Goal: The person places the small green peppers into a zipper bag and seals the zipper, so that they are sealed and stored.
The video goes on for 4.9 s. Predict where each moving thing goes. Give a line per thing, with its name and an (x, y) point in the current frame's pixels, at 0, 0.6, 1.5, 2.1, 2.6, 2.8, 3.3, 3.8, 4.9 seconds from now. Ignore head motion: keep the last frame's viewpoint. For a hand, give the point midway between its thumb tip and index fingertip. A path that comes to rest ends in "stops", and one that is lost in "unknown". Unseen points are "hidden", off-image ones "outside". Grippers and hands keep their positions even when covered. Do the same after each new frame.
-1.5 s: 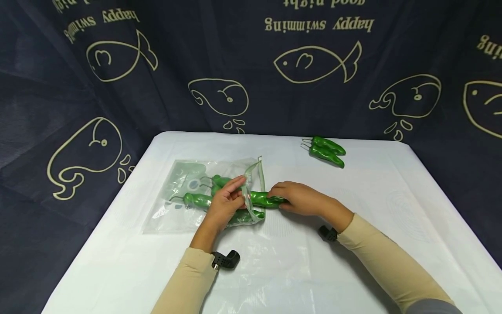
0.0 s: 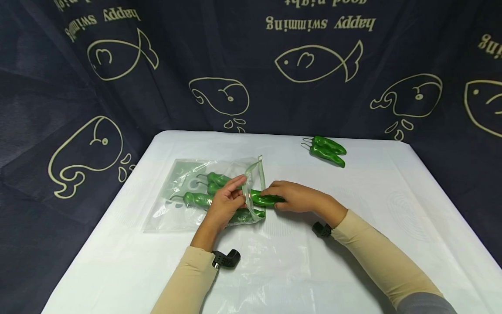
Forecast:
small green pepper: (262, 200) (260, 199) (254, 197) (253, 196) (252, 196) (252, 196) (250, 194) (248, 193) (240, 189)
right hand: (268, 201) (266, 200) (262, 198) (262, 195) (261, 195) (260, 195) (258, 197) stops

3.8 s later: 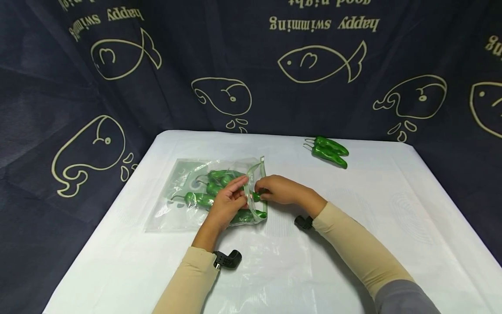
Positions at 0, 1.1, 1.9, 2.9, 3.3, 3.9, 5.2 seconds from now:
small green pepper: (250, 194) (242, 189) (226, 182) stops
right hand: (259, 198) (256, 196) (258, 192) (310, 157) (323, 154) (330, 156) (326, 159)

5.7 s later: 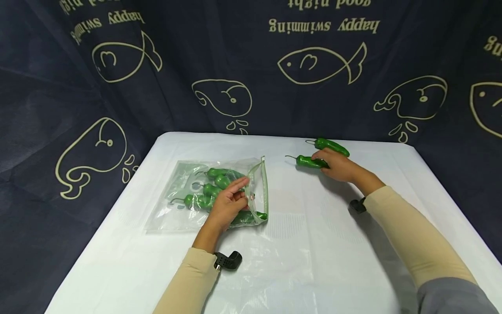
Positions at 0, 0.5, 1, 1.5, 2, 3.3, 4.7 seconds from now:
small green pepper: (312, 162) (303, 169) (294, 177) (287, 186) (279, 192) (267, 202) (266, 206)
right hand: (318, 164) (310, 171) (303, 180) (295, 189) (287, 196) (268, 207) (270, 207)

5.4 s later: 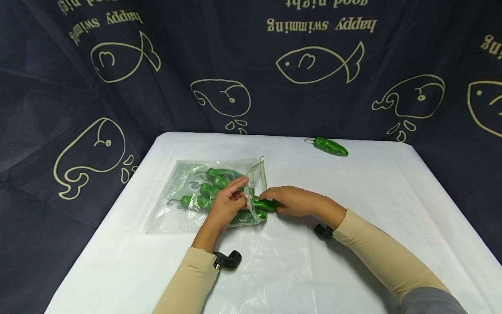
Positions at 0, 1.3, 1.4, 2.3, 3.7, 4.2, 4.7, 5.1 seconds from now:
small green pepper: (262, 205) (255, 201) (255, 201) (255, 199) (252, 197) (250, 196) (246, 193) hidden
right hand: (269, 206) (262, 204) (262, 203) (261, 203) (258, 202) stops

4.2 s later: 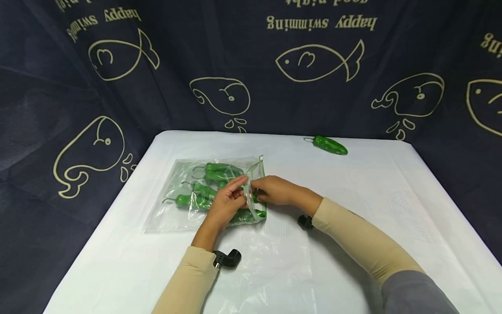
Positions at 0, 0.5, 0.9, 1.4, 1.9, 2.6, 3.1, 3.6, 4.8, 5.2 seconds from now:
small green pepper: (330, 145) (330, 145) (330, 145) (330, 145) (330, 145) (325, 144) (327, 144) (326, 145) (321, 153) (320, 154)
right hand: (255, 198) (254, 199) (254, 198) (258, 190) (286, 165) (323, 149) (331, 146) (328, 145) (325, 154) (323, 156)

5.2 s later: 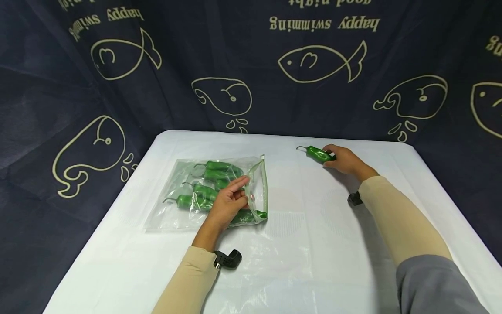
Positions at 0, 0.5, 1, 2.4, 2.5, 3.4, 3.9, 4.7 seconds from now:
small green pepper: (322, 155) (317, 156) (313, 158) (296, 172) (295, 174) (284, 194) (275, 201) (262, 204)
right hand: (325, 157) (321, 158) (317, 161) (303, 176) (302, 178) (290, 199) (279, 205) (267, 207)

